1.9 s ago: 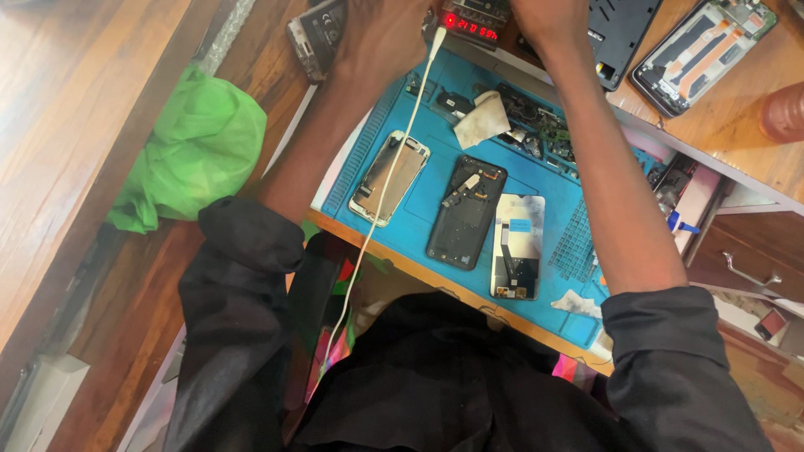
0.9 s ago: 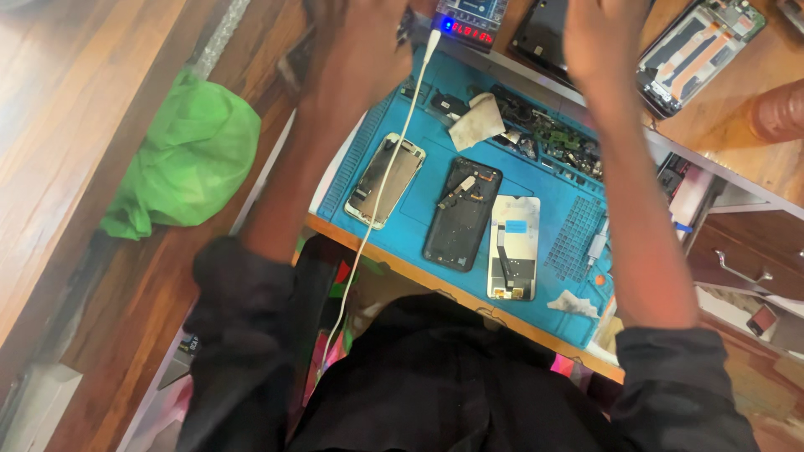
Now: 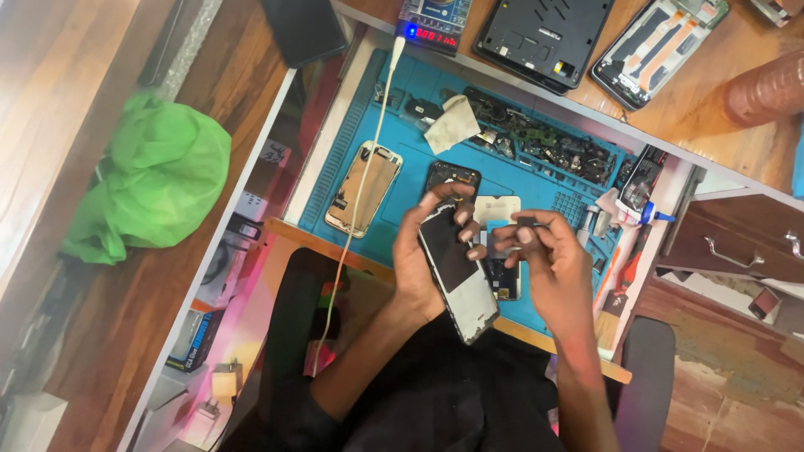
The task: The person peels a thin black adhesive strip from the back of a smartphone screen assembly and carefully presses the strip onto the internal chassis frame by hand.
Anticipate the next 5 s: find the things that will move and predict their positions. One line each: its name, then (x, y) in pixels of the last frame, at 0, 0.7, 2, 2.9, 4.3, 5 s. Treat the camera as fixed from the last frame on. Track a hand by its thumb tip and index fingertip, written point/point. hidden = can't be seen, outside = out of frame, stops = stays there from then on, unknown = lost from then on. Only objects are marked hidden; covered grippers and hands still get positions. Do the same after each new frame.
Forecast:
phone chassis frame with black and silver panel: (457, 272) (468, 253) (478, 285) (479, 285) (477, 259) (473, 275)
small thin black strip: (526, 222) (458, 215) (450, 234) (458, 226) (491, 233) (461, 204)
left hand: (425, 200)/(463, 192) (427, 175)/(487, 180) (449, 176)/(510, 194) (464, 187)/(517, 200) (426, 179)/(496, 173) (425, 186)/(511, 170)
right hand: (520, 227)/(511, 218) (466, 231)/(472, 207) (457, 240)/(460, 218) (464, 236)/(466, 213) (493, 246)/(503, 225) (465, 216)/(480, 195)

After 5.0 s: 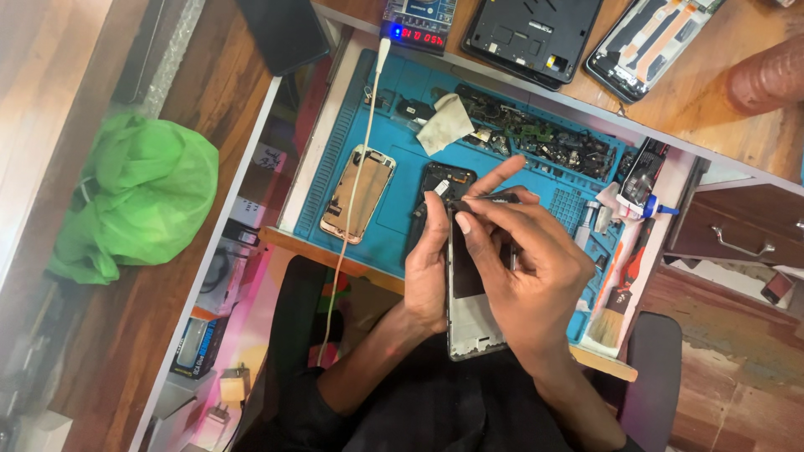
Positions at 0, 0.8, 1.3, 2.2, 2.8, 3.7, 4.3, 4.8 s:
small thin black strip: (459, 207) (470, 214) (465, 208) (463, 211) (469, 209) (460, 211) (463, 214) (453, 228)
left hand: (421, 188)/(511, 169) (451, 200)/(520, 203) (446, 191)/(519, 191) (442, 186)/(522, 189) (437, 186)/(537, 184) (439, 193)/(511, 195) (443, 189)/(513, 194) (441, 180)/(524, 188)
right hand: (463, 219)/(479, 197) (468, 222)/(480, 208) (463, 214)/(472, 198) (469, 215)/(477, 199) (475, 218)/(488, 197) (464, 217)/(472, 199) (465, 218)/(469, 200) (458, 233)/(462, 212)

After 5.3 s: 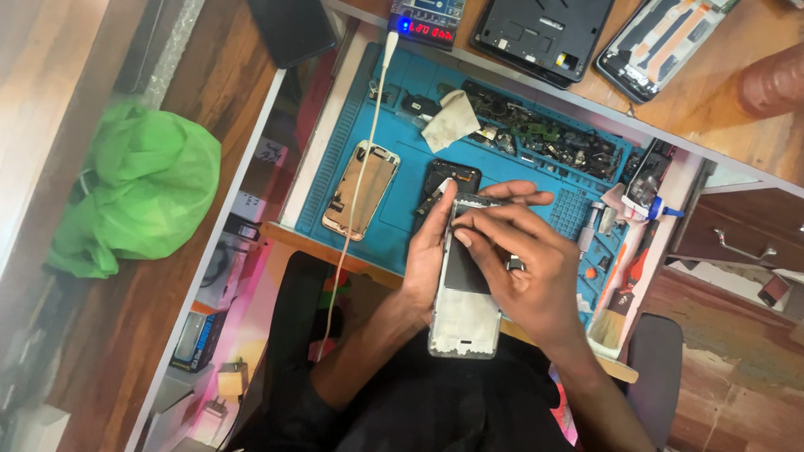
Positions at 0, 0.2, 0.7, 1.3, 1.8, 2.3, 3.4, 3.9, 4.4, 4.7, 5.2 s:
phone chassis frame with black and silver panel: (467, 277) (467, 276) (470, 275) (485, 279) (479, 284) (476, 285) (472, 276) (481, 282) stops
small thin black strip: (456, 229) (452, 232) (456, 231) (489, 206) (471, 224) (462, 247) (447, 286) (481, 205) stops
left hand: (444, 179)/(526, 187) (444, 175)/(520, 191) (449, 179)/(501, 204) (461, 180)/(530, 198) (458, 180)/(549, 186) (456, 181)/(545, 192) (450, 170)/(488, 215) (462, 180)/(538, 194) (455, 187)/(500, 211) (455, 189)/(510, 206) (459, 192)/(514, 205)
right hand: (463, 235)/(465, 215) (460, 240)/(464, 217) (464, 246)/(463, 226) (497, 219)/(501, 193) (478, 230)/(478, 209) (474, 247)/(472, 226) (469, 282)/(458, 264) (485, 216)/(495, 196) stops

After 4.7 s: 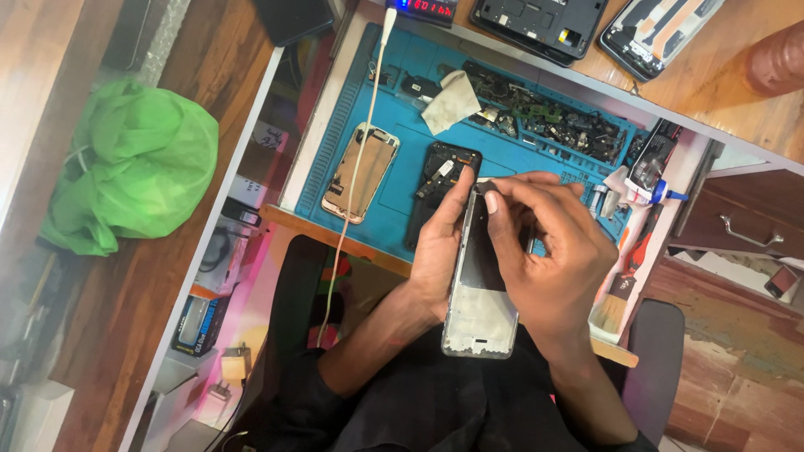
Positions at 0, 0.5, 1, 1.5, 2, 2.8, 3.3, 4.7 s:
phone chassis frame with black and silver panel: (481, 270) (480, 271) (487, 274) (484, 275) (486, 273) (487, 276) (487, 278) (483, 250)
small thin black strip: (485, 187) (484, 189) (479, 197) (474, 211) (485, 192) (477, 203) (482, 218) (458, 242)
left hand: (459, 174)/(515, 192) (463, 176)/(520, 190) (467, 179)/(530, 184) (465, 179)/(537, 182) (463, 182)/(516, 192) (465, 183)/(529, 197) (471, 187)/(527, 205) (456, 149)/(487, 186)
right hand: (490, 198)/(502, 180) (486, 202)/(501, 184) (484, 200)/(494, 182) (478, 209)/(486, 191) (491, 205)/(502, 183) (479, 211)/(488, 190) (485, 227)/(489, 207) (467, 254)/(467, 234)

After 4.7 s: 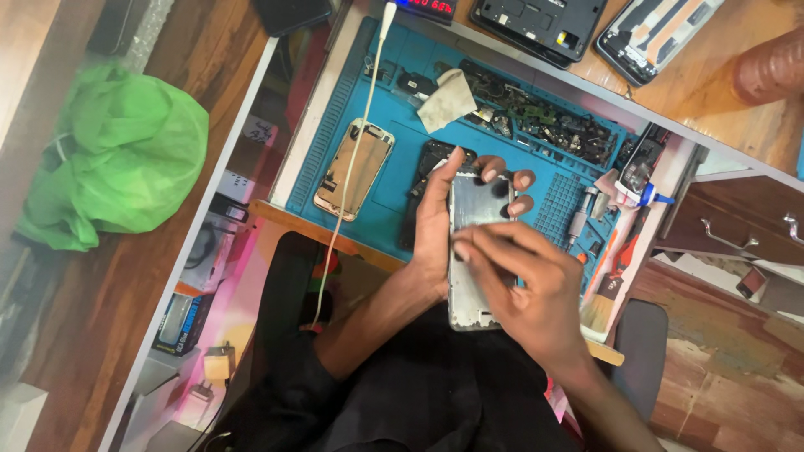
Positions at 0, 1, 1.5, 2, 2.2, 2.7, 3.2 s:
phone chassis frame with black and silver panel: (479, 250) (470, 229) (491, 218) (490, 221) (489, 215) (483, 234) (480, 231)
small thin black strip: (455, 242) (476, 245) (487, 247) (475, 188) (475, 181) (477, 163) (467, 190)
left hand: (453, 149)/(485, 187) (441, 133)/(470, 168) (449, 117)/(494, 121) (448, 107)/(486, 160) (453, 110)/(480, 160) (459, 121)/(517, 147) (451, 117)/(529, 132)
right hand: (463, 254)/(464, 235) (451, 284)/(447, 265) (485, 251)/(494, 235) (482, 211)/(486, 186) (445, 278)/(421, 256) (483, 178)/(492, 157) (474, 216)/(470, 194)

